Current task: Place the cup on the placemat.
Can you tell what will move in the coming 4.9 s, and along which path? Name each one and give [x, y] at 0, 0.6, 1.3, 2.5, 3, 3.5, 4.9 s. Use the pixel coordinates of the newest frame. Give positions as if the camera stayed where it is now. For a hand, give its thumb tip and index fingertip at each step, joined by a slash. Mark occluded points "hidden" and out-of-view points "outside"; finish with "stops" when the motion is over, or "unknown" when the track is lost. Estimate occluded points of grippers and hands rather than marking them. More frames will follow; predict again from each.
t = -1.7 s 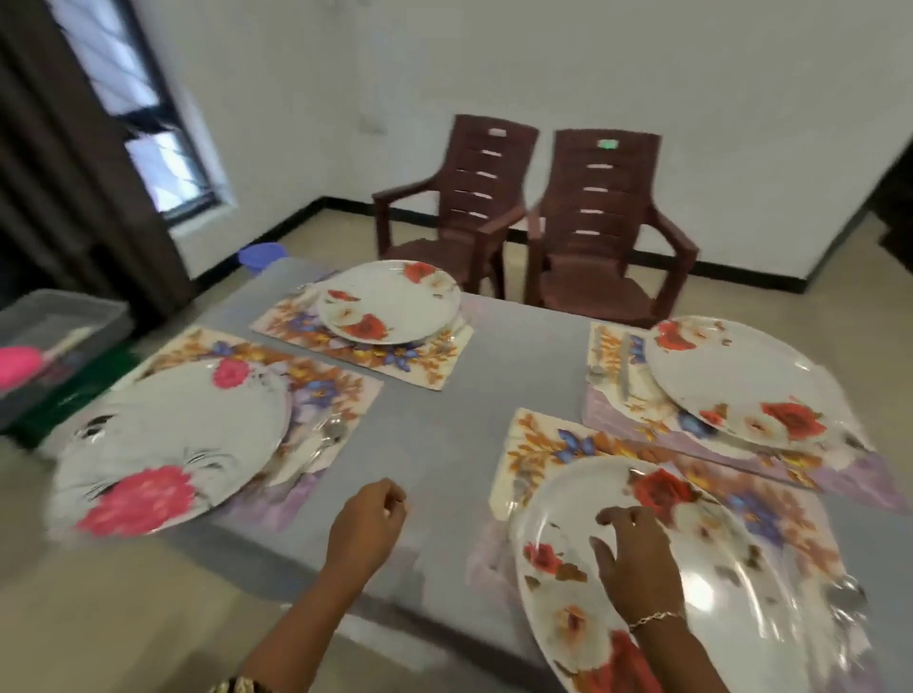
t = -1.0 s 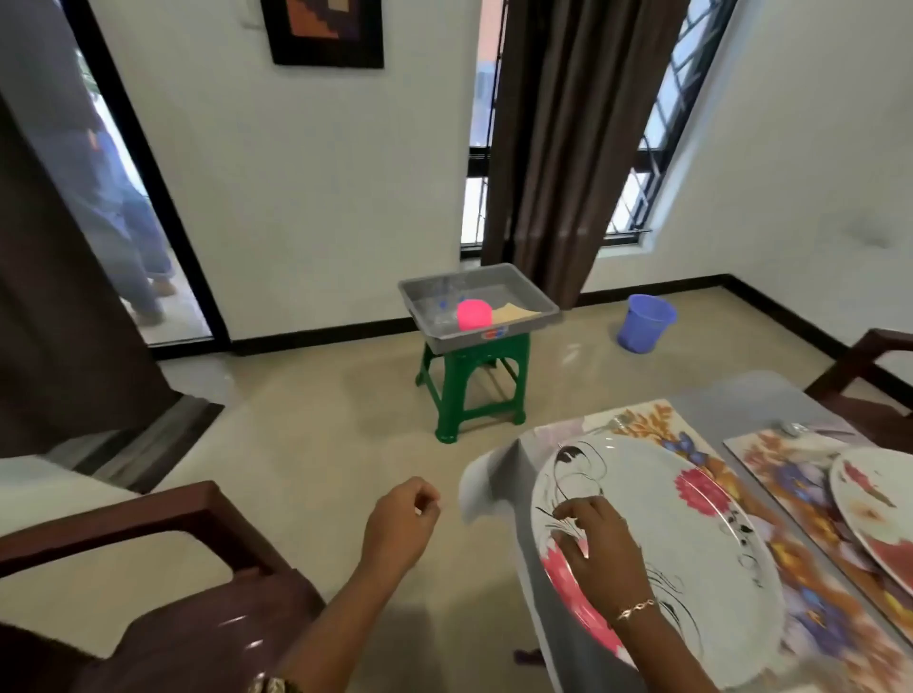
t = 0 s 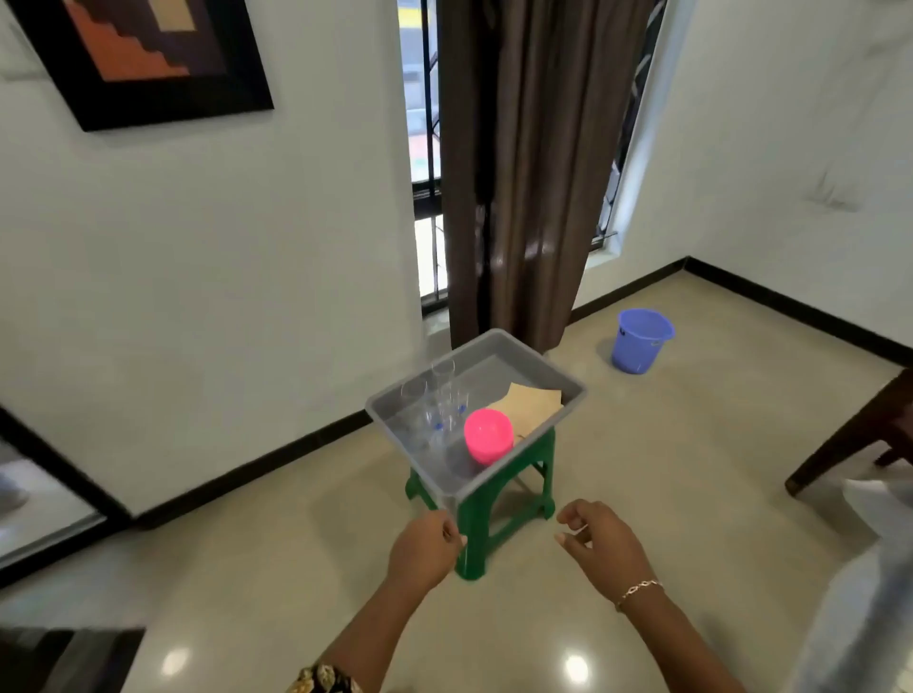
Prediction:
clear drinking glass: [456, 409] [456, 409] [456, 409] [574, 405] outside hidden outside
clear drinking glass: [437, 426] [437, 426] [437, 426] [500, 391] outside outside outside
left hand: [459, 534]/[453, 543] [418, 405]/[412, 405] [416, 429]/[415, 409] [500, 396]/[505, 372] outside/[857, 669] outside unknown
right hand: [556, 535]/[557, 524] [493, 420]/[492, 410] [462, 403]/[454, 386] [545, 395]/[590, 379] outside unknown

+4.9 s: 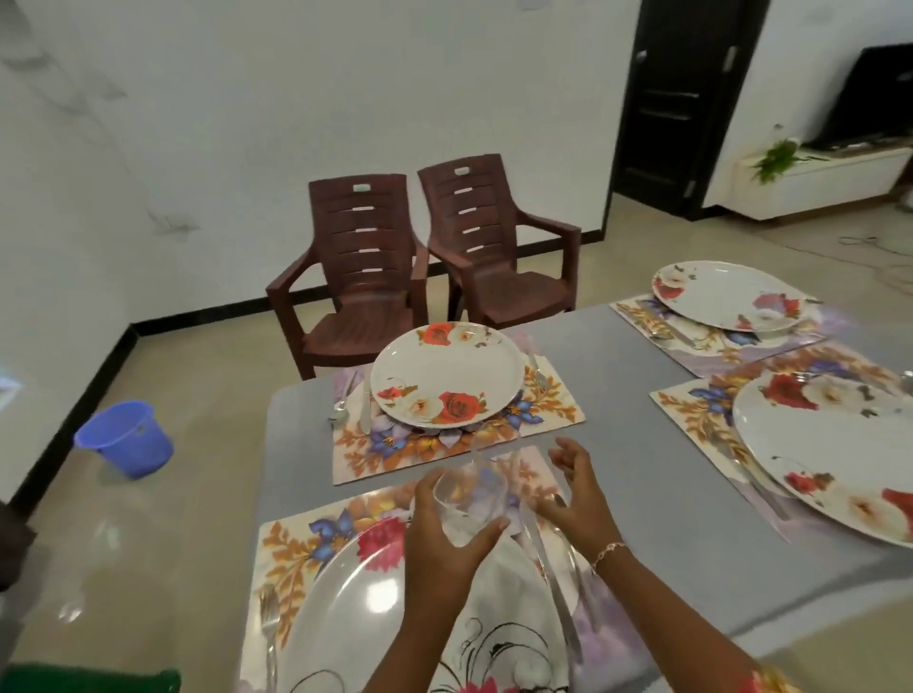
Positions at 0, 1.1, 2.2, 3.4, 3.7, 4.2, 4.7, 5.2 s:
clear drinking glass: [471, 502] outside [870, 327] hidden hidden hidden hidden hidden
left hand: [511, 521]/[459, 471] outside [890, 379]/[839, 359] outside outside outside outside outside
right hand: [519, 499]/[551, 441] outside [863, 331]/[856, 316] outside outside outside outside outside

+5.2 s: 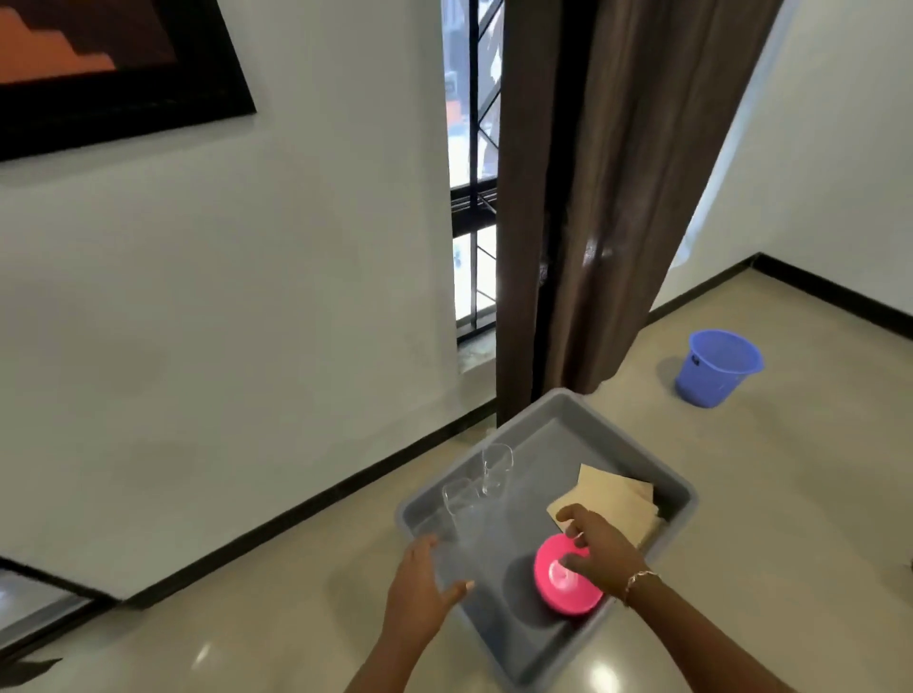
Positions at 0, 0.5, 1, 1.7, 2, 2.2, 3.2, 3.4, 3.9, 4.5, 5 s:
clear drinking glass: [495, 469] [495, 469] [498, 467] [889, 652] outside outside outside outside hidden hidden hidden
clear drinking glass: [462, 504] [462, 504] [475, 498] [647, 500] outside outside outside outside hidden hidden hidden
left hand: [474, 581]/[440, 535] [456, 531]/[431, 489] [476, 513]/[471, 489] [659, 534]/[642, 499] outside outside outside outside unknown
right hand: [561, 559]/[556, 520] [527, 506]/[527, 468] [490, 479]/[499, 454] [869, 656]/outside outside outside outside outside unknown

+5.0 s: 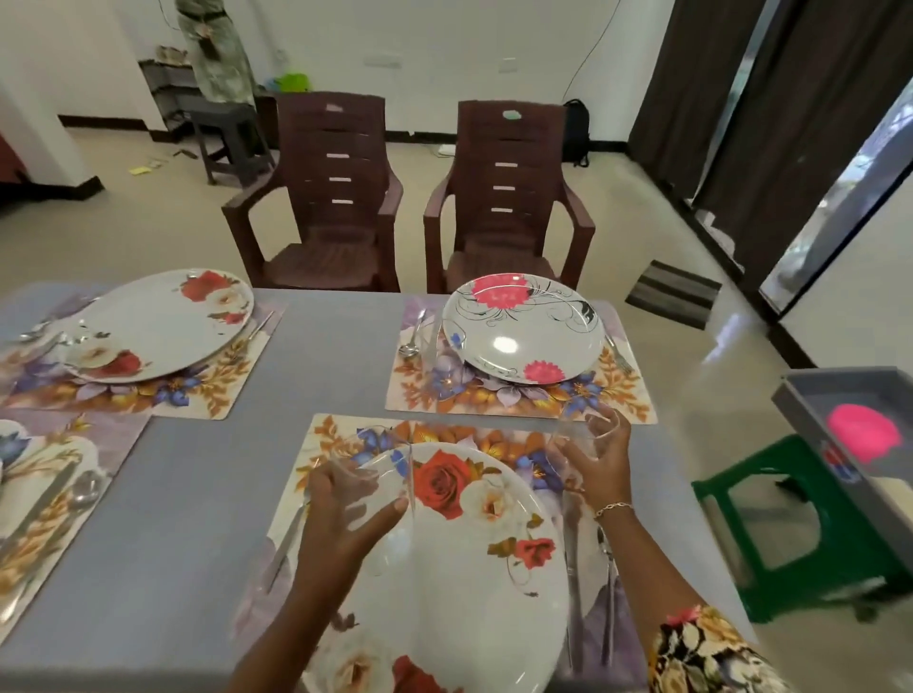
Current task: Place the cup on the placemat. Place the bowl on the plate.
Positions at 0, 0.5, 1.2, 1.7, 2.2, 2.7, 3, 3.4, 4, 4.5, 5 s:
clear drinking glass: [582, 450] [528, 479] hidden hidden hidden hidden hidden hidden hidden hidden hidden
clear drinking glass: [372, 503] [142, 514] outside [54, 398] [64, 404] hidden hidden hidden hidden hidden hidden
left hand: [406, 509]/[366, 477] [183, 528]/[145, 493] outside outside outside outside/[19, 550] outside outside outside outside outside
right hand: [560, 441]/[598, 407] [485, 487]/[557, 456] outside [26, 441]/[62, 381] [32, 448]/[93, 380] [10, 674]/[50, 597] outside outside outside outside outside

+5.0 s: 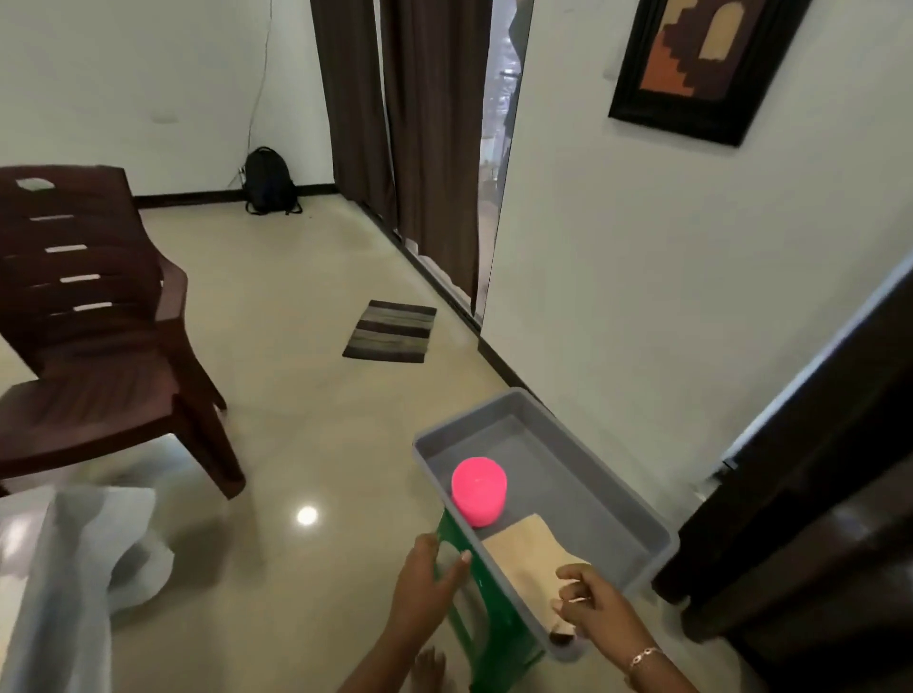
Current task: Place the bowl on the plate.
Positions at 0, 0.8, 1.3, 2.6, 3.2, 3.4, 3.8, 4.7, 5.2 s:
pink plastic bowl: [479, 489] [484, 498] [514, 428] [136, 318] outside outside outside outside outside
pink plastic bowl: hidden hidden hidden [5, 366] outside outside outside outside outside
stack of pink plastic bowls: [479, 506] [476, 474] [502, 414] [15, 373] outside outside outside outside outside
left hand: [464, 549]/[448, 538] [456, 439]/[471, 473] [480, 392]/[492, 420] outside/[0, 377] outside outside outside outside outside
right hand: [561, 619]/[558, 593] [496, 491]/[498, 486] [533, 422]/[529, 420] [168, 309]/[162, 309] [10, 288]/[1, 283] outside outside outside outside

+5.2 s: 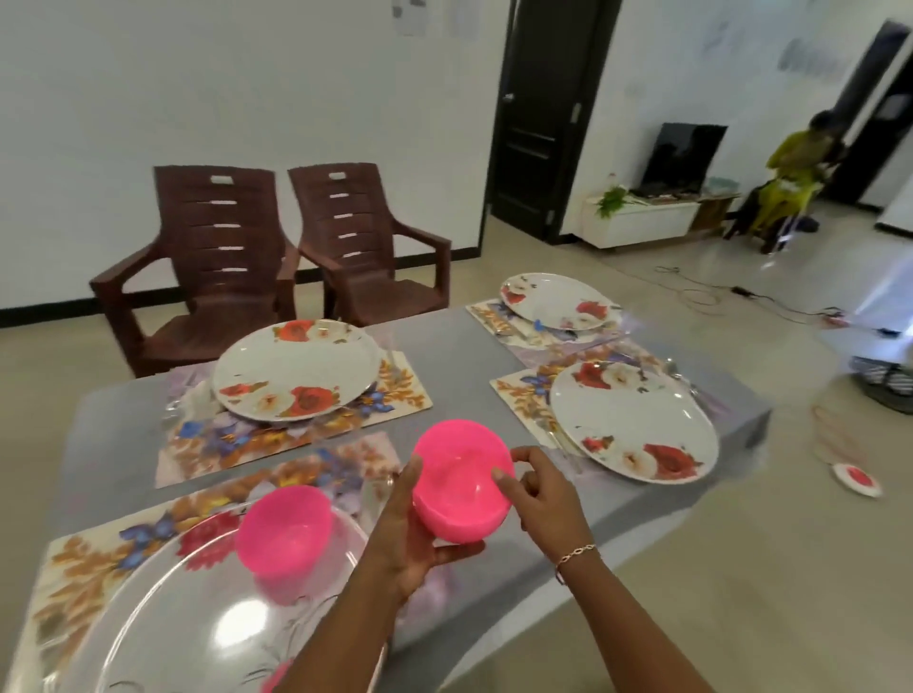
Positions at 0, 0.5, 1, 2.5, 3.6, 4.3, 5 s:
pink plastic bowl: [462, 479] [609, 441] [657, 360] hidden hidden hidden [608, 211]
stack of pink plastic bowls: [461, 493] [602, 454] [614, 382] [798, 328] [691, 233] [564, 215] [513, 224]
left hand: [431, 455]/[455, 472] [578, 421]/[592, 436] [618, 361]/[601, 382] [785, 319]/[784, 323] [690, 228]/[680, 235] [566, 210]/[556, 219] [527, 221]/[515, 233]
right hand: [494, 465]/[499, 464] [647, 437]/[631, 430] [690, 356]/[677, 352] [839, 331]/[835, 334] [700, 227]/[698, 231] [561, 207]/[559, 208] [498, 219]/[501, 216]

